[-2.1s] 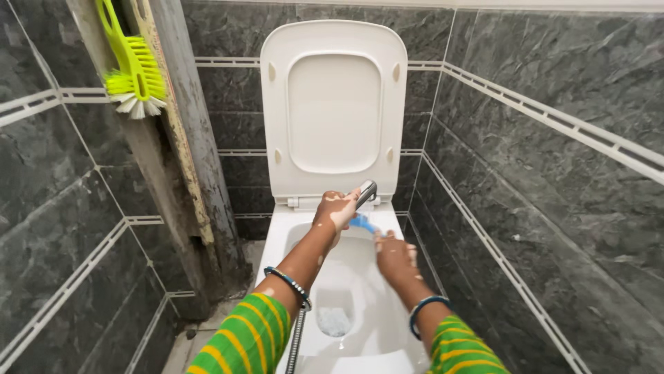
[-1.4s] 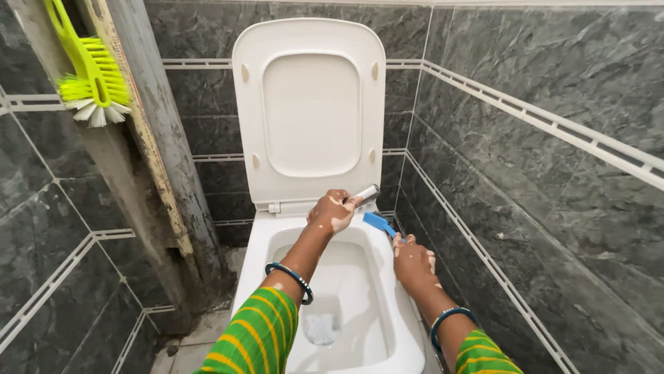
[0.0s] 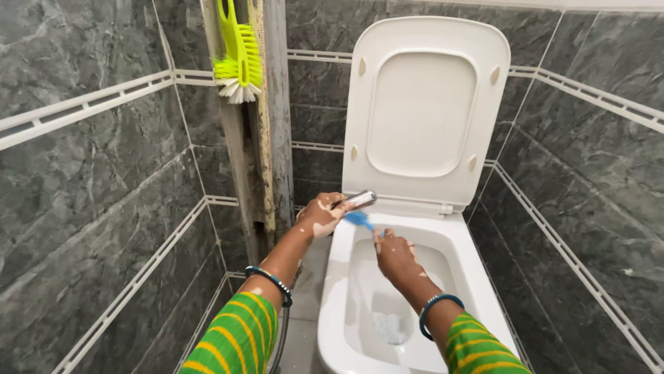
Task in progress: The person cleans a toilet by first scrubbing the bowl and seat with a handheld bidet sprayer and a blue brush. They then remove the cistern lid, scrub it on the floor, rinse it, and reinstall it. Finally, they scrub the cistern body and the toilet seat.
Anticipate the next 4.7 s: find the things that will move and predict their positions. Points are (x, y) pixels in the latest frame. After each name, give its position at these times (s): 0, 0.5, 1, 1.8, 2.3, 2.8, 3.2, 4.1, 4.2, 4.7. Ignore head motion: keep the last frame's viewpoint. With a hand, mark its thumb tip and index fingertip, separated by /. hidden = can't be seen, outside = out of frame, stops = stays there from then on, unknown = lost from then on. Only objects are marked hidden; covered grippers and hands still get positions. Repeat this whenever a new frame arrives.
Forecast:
chrome handheld bidet sprayer: (357, 201) (340, 216) (336, 226) (341, 236) (382, 217) (419, 213) (444, 218) (473, 263) (467, 263) (427, 294)
blue scrub brush: (368, 226) (367, 280) (382, 240) (420, 243) (427, 229) (442, 234) (475, 226) (519, 291) (535, 351) outside
left hand: (352, 205)/(347, 205) (338, 215)/(327, 219) (334, 224)/(321, 236) (341, 236)/(324, 248) (383, 219)/(367, 225) (418, 215)/(403, 218) (439, 215)/(426, 221) (474, 256)/(456, 267) (469, 260)/(453, 271) (431, 282)/(412, 292)
right hand: (387, 250)/(379, 231) (409, 311)/(385, 285) (397, 254)/(388, 247) (443, 248)/(423, 242) (439, 231)/(436, 232) (453, 235)/(449, 236) (486, 234)/(465, 227) (528, 282)/(522, 289) (550, 314)/(531, 321) (530, 366)/(510, 347)

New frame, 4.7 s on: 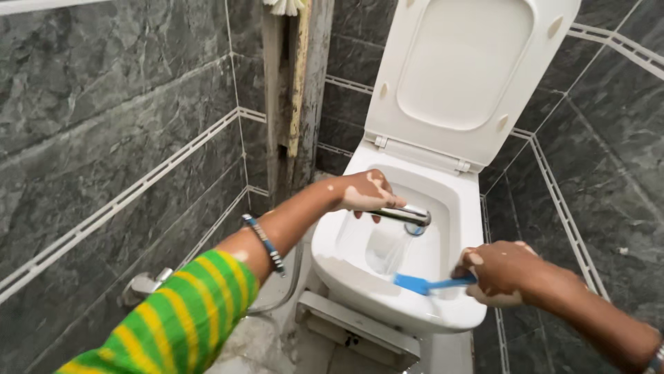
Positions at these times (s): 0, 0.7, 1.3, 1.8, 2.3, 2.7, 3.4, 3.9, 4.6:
chrome handheld bidet sprayer: (403, 214) (295, 200) (257, 269) (276, 287) (300, 290) (293, 298) (302, 323) (303, 307) (308, 319)
blue scrub brush: (442, 284) (371, 255) (321, 335) (327, 329) (325, 330) (308, 346) outside outside outside
white cistern lid with flush button: (356, 332) (356, 332) (356, 332) (356, 332) (356, 332) (356, 332) (356, 332) (366, 334) (364, 351)
left hand: (408, 202)/(391, 212) (295, 183)/(295, 208) (254, 253)/(257, 270) (277, 269)/(276, 288) (293, 273)/(304, 285) (283, 283)/(294, 294) (297, 303)/(297, 324) (290, 289)/(304, 298) (297, 298)/(309, 304)
right hand: (473, 289)/(463, 277) (394, 283)/(401, 266) (337, 352)/(343, 341) (351, 349)/(354, 333) (341, 336)/(348, 321) (325, 372)/(332, 358) outside (382, 311)/(379, 322) (374, 348)/(371, 347)

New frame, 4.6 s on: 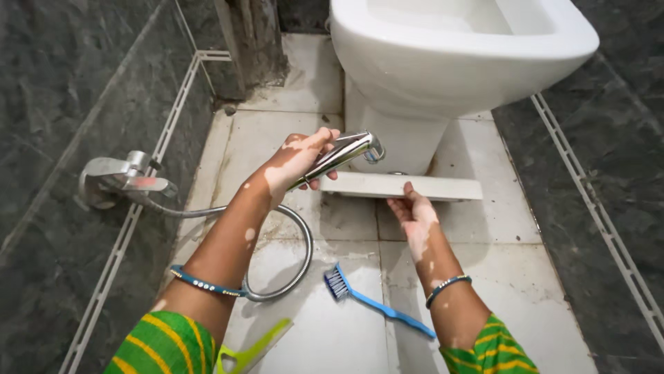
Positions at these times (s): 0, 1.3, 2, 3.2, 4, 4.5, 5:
chrome handheld bidet sprayer: (347, 152) (348, 180) (345, 185) (344, 185) (288, 192) (255, 215) (223, 170)
white cistern lid with flush button: (400, 187) (395, 219) (396, 221) (396, 221) (396, 213) (335, 230) (306, 277)
left hand: (327, 126)/(341, 138) (341, 158)/(348, 179) (341, 162)/(342, 190) (341, 163)/(342, 185) (276, 174)/(285, 200) (241, 197)/(251, 224) (206, 164)/(219, 181)
right hand: (408, 183)/(404, 184) (399, 232)/(395, 232) (401, 234)/(396, 234) (403, 228)/(397, 234) (400, 210)/(400, 211) (350, 221)/(350, 221) (333, 267)/(332, 260)

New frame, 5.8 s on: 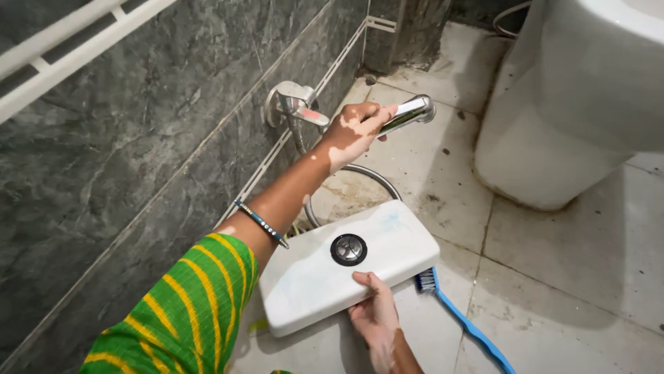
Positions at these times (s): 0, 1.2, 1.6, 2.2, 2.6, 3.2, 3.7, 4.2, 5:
chrome handheld bidet sprayer: (405, 113) (406, 126) (389, 156) (378, 167) (370, 137) (358, 213) (365, 229) (374, 225) (382, 223)
blue scrub brush: (461, 318) (461, 318) (461, 318) (453, 316) (492, 276) (478, 260) (422, 270) (413, 267) (434, 266)
left hand: (393, 110)/(388, 128) (393, 121)/(389, 137) (382, 147)/(375, 163) (371, 162)/(365, 173) (365, 138)/(360, 146) (356, 217)/(343, 210) (365, 228)/(349, 220) (370, 221)/(351, 219) (377, 221)/(360, 216)
right hand: (360, 276)/(359, 274) (354, 291)/(342, 295) (351, 297)/(345, 307) (462, 346)/(468, 329) (527, 295)/(519, 289) (501, 284)/(504, 271) (440, 309)/(437, 291) (422, 290)/(420, 272) (436, 296)/(435, 283)

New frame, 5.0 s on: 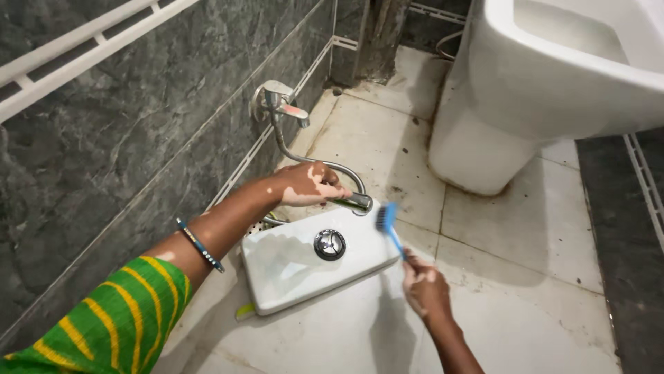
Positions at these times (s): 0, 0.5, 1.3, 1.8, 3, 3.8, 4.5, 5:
chrome handheld bidet sprayer: (352, 199) (350, 196) (368, 203) (374, 219) (318, 215) (297, 223) (279, 216) (269, 214)
blue scrub brush: (397, 242) (364, 254) (400, 241) (406, 260) (375, 250) (297, 272) (322, 248) (262, 271)
left hand: (348, 196)/(333, 197) (349, 193)/(334, 196) (362, 200)/(349, 201) (372, 216)/(360, 214) (315, 212)/(306, 209) (292, 230)/(285, 215) (284, 222)/(280, 198) (284, 217)/(278, 197)
right hand: (401, 270)/(400, 260) (386, 274)/(383, 263) (408, 269)/(406, 263) (413, 295)/(412, 287) (379, 273)/(379, 256) (319, 296)/(314, 282) (330, 281)/(329, 274) (291, 293)/(287, 278)

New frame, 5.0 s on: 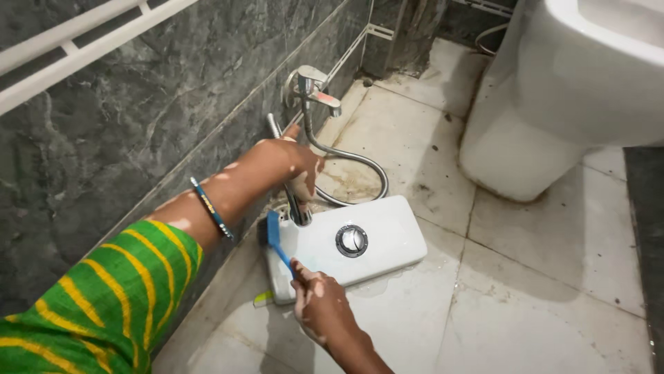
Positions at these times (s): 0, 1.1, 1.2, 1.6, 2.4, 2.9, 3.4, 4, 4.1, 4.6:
chrome handheld bidet sprayer: (295, 202) (333, 209) (335, 208) (343, 209) (340, 208) (318, 221) (302, 222) (295, 220) stops
blue scrub brush: (284, 259) (349, 255) (344, 249) (396, 275) (353, 290) (326, 292) (309, 290) (313, 257) (300, 262) (303, 256)
left hand: (309, 205)/(304, 185) (344, 209)/(320, 202) (347, 208)/(320, 206) (348, 201)/(338, 205) (346, 202)/(342, 206) (330, 221)/(307, 218) (315, 228)/(291, 220) (306, 225)/(285, 213) (305, 222)/(284, 210) (301, 222)/(281, 209)
right hand: (310, 282)/(306, 267) (363, 300)/(359, 265) (356, 297)/(353, 256) (404, 325)/(404, 287) (365, 333)/(364, 309) (346, 330)/(340, 309) (337, 329)/(331, 310) (321, 294)/(316, 268) (323, 294)/(315, 268) (313, 284)/(307, 270)

